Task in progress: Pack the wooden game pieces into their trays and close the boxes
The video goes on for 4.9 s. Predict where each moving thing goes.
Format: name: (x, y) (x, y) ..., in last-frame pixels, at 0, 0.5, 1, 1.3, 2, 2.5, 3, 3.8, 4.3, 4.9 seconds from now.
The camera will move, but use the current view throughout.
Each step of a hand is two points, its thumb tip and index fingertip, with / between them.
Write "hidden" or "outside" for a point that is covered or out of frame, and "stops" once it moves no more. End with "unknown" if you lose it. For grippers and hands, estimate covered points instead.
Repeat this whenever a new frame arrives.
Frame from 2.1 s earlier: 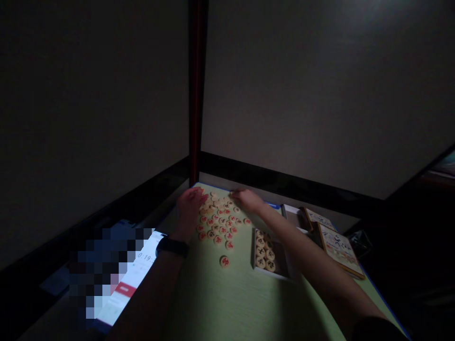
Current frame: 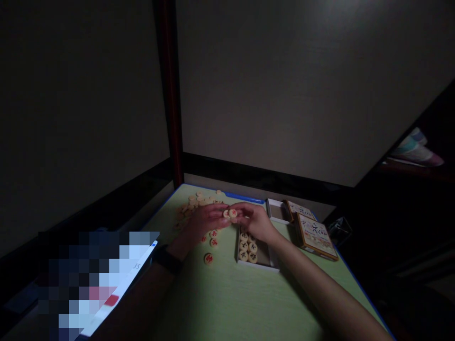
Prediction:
round wooden chess piece: (232, 214) (263, 230) (260, 234) (259, 235) hidden hidden hidden hidden hidden hidden
round wooden chess piece: (226, 213) (223, 211) (221, 209) (222, 211) (223, 214) (224, 214) (224, 214) (224, 214) (230, 219) (235, 223)
left hand: (231, 222)/(230, 208) (231, 218)/(224, 211) (227, 214)/(220, 207) (228, 218)/(222, 209) (230, 221)/(223, 213) (230, 222)/(223, 213) (229, 221)/(223, 214) (230, 222)/(224, 214) (235, 227)/(230, 218) (241, 229)/(237, 221)
right hand: (229, 219)/(227, 212) (266, 233)/(259, 232) (266, 235)/(258, 235) (265, 235)/(259, 237) (264, 236)/(263, 239) (262, 234)/(263, 238) (263, 236)/(261, 239) (260, 232)/(265, 236) (252, 229)/(248, 225) (262, 231)/(268, 235)

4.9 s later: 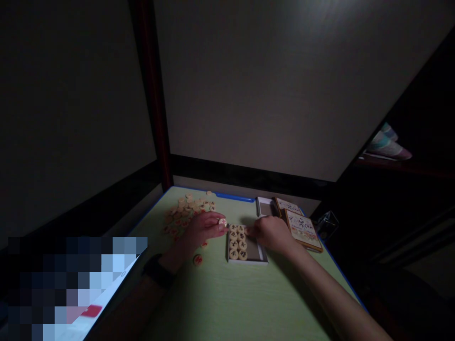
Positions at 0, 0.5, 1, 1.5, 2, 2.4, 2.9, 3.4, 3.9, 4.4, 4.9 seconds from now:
round wooden chess piece: (223, 223) (225, 226) hidden hidden hidden hidden hidden hidden (247, 230) stops
left hand: (229, 227)/(225, 220) (231, 233)/(228, 224) (232, 235)/(234, 224) (229, 239)/(231, 232) (230, 241)/(232, 236) (230, 240)/(233, 239) (220, 226)/(221, 232) (175, 212)/(181, 210) (180, 208)/(183, 211) (167, 200)/(170, 200) (176, 212)/(180, 206)
right hand: (252, 229)/(258, 232) (234, 235)/(227, 224) (241, 232)/(231, 225) (251, 235)/(243, 234) (251, 233)/(244, 231) (249, 232)/(245, 232) (249, 233)/(247, 233) (254, 232)/(248, 228) (254, 222)/(249, 222) (260, 225)/(254, 222) (257, 225)/(251, 224)

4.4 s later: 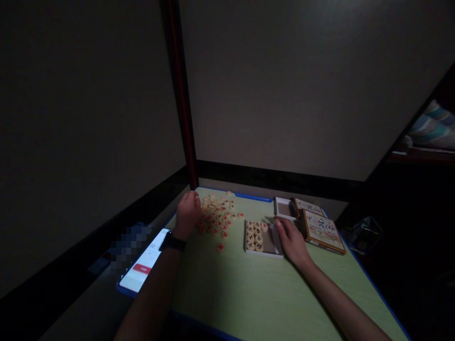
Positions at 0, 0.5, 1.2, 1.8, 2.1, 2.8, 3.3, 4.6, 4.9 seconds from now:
left hand: (195, 197)/(197, 198) (201, 208)/(205, 203) (198, 211)/(204, 206) (200, 210)/(202, 215) (209, 212)/(209, 216) (207, 214)/(209, 214) (206, 214)/(209, 219) (195, 212)/(199, 214) (196, 212)/(198, 215)
right hand: (276, 223)/(271, 220) (273, 223)/(268, 222) (272, 224)/(267, 224) (272, 225)/(268, 223) (272, 224)/(268, 223) (272, 225)/(267, 223) (272, 224)/(268, 223) (227, 200)/(225, 203) (225, 203)/(222, 204)

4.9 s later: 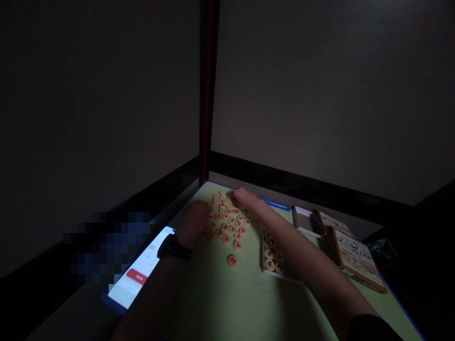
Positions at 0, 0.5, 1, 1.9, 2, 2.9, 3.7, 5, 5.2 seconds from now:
left hand: (205, 210)/(206, 214) (205, 211)/(206, 213) (196, 207)/(200, 208) unknown

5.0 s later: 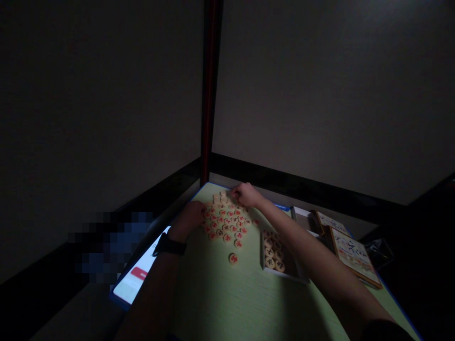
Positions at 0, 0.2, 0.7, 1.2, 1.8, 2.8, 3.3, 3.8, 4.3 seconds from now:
left hand: (201, 214)/(205, 218) (196, 208)/(202, 207) (202, 213)/(207, 210) (201, 211)/(203, 215) (201, 211)/(203, 215) (200, 213)/(202, 216) (200, 214)/(203, 215) (199, 211)/(203, 212) (202, 207)/(209, 203)

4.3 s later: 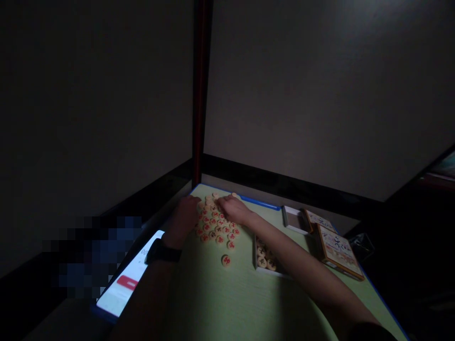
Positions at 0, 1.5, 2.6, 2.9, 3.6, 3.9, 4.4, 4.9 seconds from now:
round wooden chess piece: hidden (257, 224) (264, 233) (271, 238) (281, 240) stops
round wooden chess piece: (219, 203) (279, 244) hidden hidden hidden hidden hidden hidden
left hand: (195, 209)/(201, 205) (261, 228)/(260, 221) (268, 236)/(267, 231) (278, 240)/(272, 239) (256, 228)/(260, 231) stops
right hand: (225, 210)/(219, 207) (282, 246)/(281, 246) (276, 244)/(268, 231) (272, 243)/(268, 234) (285, 245)/(279, 240) (283, 243)/(276, 237) (282, 244)/(275, 235) (275, 243)/(270, 236)

